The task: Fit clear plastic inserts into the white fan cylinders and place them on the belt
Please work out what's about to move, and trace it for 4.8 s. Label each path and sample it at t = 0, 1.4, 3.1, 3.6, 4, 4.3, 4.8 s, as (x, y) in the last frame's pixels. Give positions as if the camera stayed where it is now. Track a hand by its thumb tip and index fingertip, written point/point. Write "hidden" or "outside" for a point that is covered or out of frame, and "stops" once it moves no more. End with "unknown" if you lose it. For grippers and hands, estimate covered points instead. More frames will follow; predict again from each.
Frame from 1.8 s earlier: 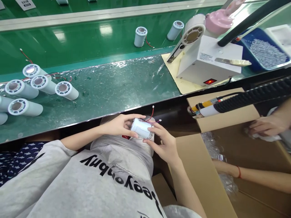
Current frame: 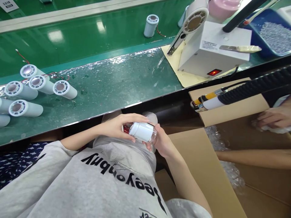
white fan cylinder: (141, 131) (136, 128) (125, 22) stops
white fan cylinder: (65, 90) (65, 90) (79, 97) (98, 109) (114, 111) (129, 123) (135, 124)
clear plastic insert: hidden hidden hidden hidden hidden (156, 134) (143, 128)
left hand: (137, 144)/(152, 123) (135, 129)/(139, 117) (78, 92)/(79, 92) (100, 96)/(105, 103) (119, 100)/(121, 106) (139, 114)/(137, 120) (139, 136)/(142, 119)
right hand: (155, 121)/(142, 130) (168, 129)/(164, 123) unknown

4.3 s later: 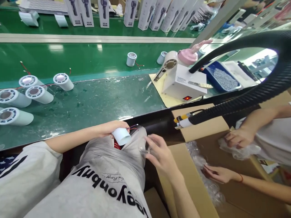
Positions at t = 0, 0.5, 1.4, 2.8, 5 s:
white fan cylinder: (121, 136) (126, 137) (128, 142) (130, 146) (120, 58)
clear plastic insert: (145, 147) (134, 141) (139, 146) (140, 149) hidden
left hand: (131, 128)/(128, 133) (130, 149)/(133, 133) (126, 155)/(138, 132) (123, 159)/(139, 137) (121, 63)/(109, 51)
right hand: (145, 151)/(142, 138) (133, 138)/(133, 145) (133, 154)/(137, 135) (142, 138)/(132, 143) (188, 136)/(190, 137)

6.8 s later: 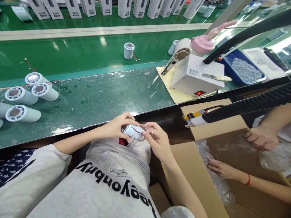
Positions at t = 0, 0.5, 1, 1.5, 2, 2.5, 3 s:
white fan cylinder: (133, 131) (135, 132) (136, 136) (137, 137) (138, 139) (138, 141) (138, 137)
clear plastic insert: (141, 135) (145, 138) (147, 139) (148, 140) (149, 143) (149, 144) (149, 141)
left hand: (134, 144)/(140, 127) (134, 143)/(140, 123) (133, 149)/(146, 128) (132, 150)/(146, 130) (132, 151)/(146, 131) (131, 152)/(146, 133) (134, 147)/(143, 127)
right hand: (141, 130)/(141, 138) (138, 143)/(139, 132) (141, 145)/(143, 132) (147, 137)/(144, 132) (149, 134)/(144, 135) (146, 128)/(135, 143) (142, 151)/(146, 129)

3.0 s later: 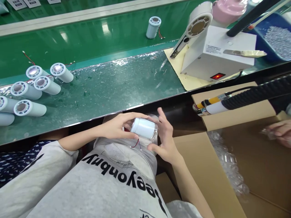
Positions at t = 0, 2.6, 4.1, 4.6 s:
white fan cylinder: (144, 128) (126, 31) stops
white fan cylinder: (61, 73) (114, 110) (140, 128) (141, 131)
clear plastic insert: hidden (169, 133) (152, 132) (154, 133)
left hand: (140, 139)/(149, 118) (123, 94)/(126, 112) (137, 142)/(151, 119) (136, 142)/(152, 120)
right hand: (148, 142)/(152, 120) (165, 138)/(159, 123) (145, 139)/(148, 126) (149, 138)/(150, 125)

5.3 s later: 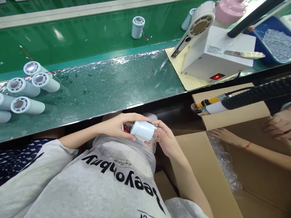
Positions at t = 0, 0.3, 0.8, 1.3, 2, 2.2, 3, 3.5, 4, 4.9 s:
clear plastic insert: (155, 134) (156, 136) (155, 137) (154, 132) (152, 139) (153, 140) (151, 138) (153, 135) (153, 138) (154, 140)
right hand: (154, 126)/(150, 126) (156, 121)/(147, 130) (154, 121)/(143, 131) (156, 139)/(148, 119) (147, 142)/(146, 130) (147, 142)/(147, 130) (147, 141)/(142, 126) (143, 143)/(148, 124) (144, 144)/(149, 129) (143, 147)/(149, 131)

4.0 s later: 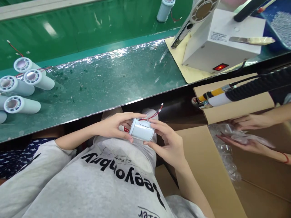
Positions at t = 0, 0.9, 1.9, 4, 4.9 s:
white fan cylinder: (142, 130) (142, 132) (143, 134) (129, 18) (129, 18)
white fan cylinder: hidden hidden (56, 65) (98, 90) (139, 121)
left hand: (136, 144)/(149, 117) (133, 144)/(150, 118) (135, 145)/(151, 125) (108, 79)/(111, 88) (139, 134)/(148, 115)
right hand: (143, 140)/(148, 125) (142, 143)/(148, 127) (156, 124)/(144, 139) unknown

